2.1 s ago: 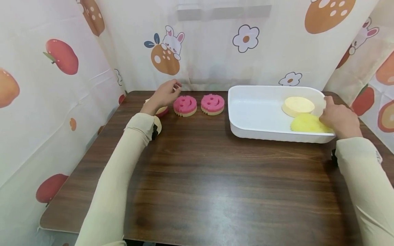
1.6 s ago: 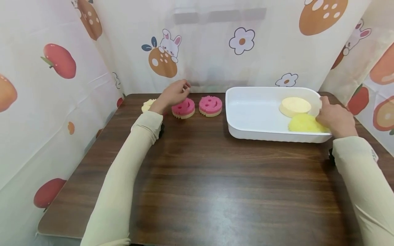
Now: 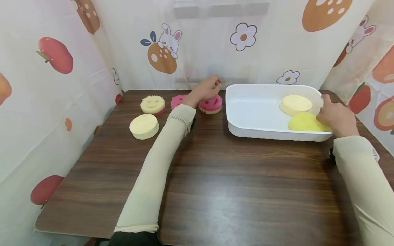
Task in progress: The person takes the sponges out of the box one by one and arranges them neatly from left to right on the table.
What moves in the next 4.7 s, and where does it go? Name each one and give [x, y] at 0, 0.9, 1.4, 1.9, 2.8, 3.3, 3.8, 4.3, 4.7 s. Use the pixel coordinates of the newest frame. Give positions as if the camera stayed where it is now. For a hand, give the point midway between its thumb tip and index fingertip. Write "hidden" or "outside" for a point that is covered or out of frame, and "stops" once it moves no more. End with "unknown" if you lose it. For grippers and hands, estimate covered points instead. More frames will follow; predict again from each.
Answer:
left hand: [223, 83] [234, 77] [247, 72] [262, 70] [279, 71] [286, 77] [288, 85] [293, 89] [294, 89]

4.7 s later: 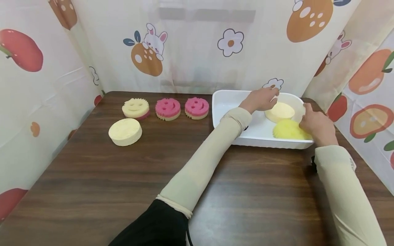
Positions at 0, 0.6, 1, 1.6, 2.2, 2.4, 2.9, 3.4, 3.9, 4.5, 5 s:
left hand: [279, 96] [279, 99] [279, 99] [281, 104] [280, 109] [279, 109] [280, 109] [282, 108] [284, 106] [286, 104] [286, 102]

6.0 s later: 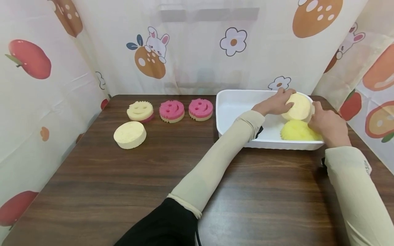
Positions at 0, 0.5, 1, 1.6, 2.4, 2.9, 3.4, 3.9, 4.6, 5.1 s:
pale yellow round sponge: [297, 107] [295, 106] [287, 105] [277, 103] [278, 97] [276, 93] [273, 87] [265, 84] [250, 85] [235, 88]
left hand: [298, 97] [297, 94] [294, 93] [281, 90] [280, 85] [278, 81] [276, 73] [268, 69] [251, 69] [237, 72]

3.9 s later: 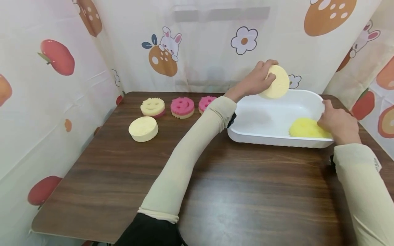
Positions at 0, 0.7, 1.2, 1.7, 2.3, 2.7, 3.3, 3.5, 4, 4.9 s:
pale yellow round sponge: [275, 82] [259, 84] [244, 86] [229, 90] [219, 95] [212, 97] [200, 108] [196, 111] [186, 121] [176, 128]
left hand: [278, 67] [261, 68] [247, 71] [233, 75] [225, 80] [215, 83] [206, 93] [202, 97] [194, 106] [182, 113]

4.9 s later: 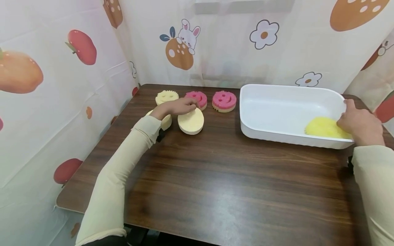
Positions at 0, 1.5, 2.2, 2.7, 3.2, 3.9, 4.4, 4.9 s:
left hand: [197, 107] [191, 110] [194, 103] [197, 98] [205, 98] [225, 100] [235, 101] [244, 102]

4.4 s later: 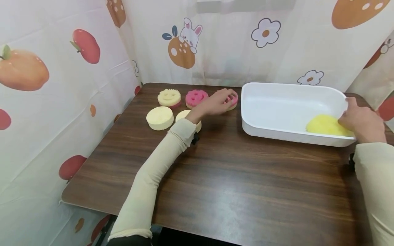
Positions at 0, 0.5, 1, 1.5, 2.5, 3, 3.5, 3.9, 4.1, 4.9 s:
left hand: [237, 100] [246, 100] [249, 101] [252, 100] [267, 98] [277, 98] [286, 100] [291, 103] [293, 105] [305, 110]

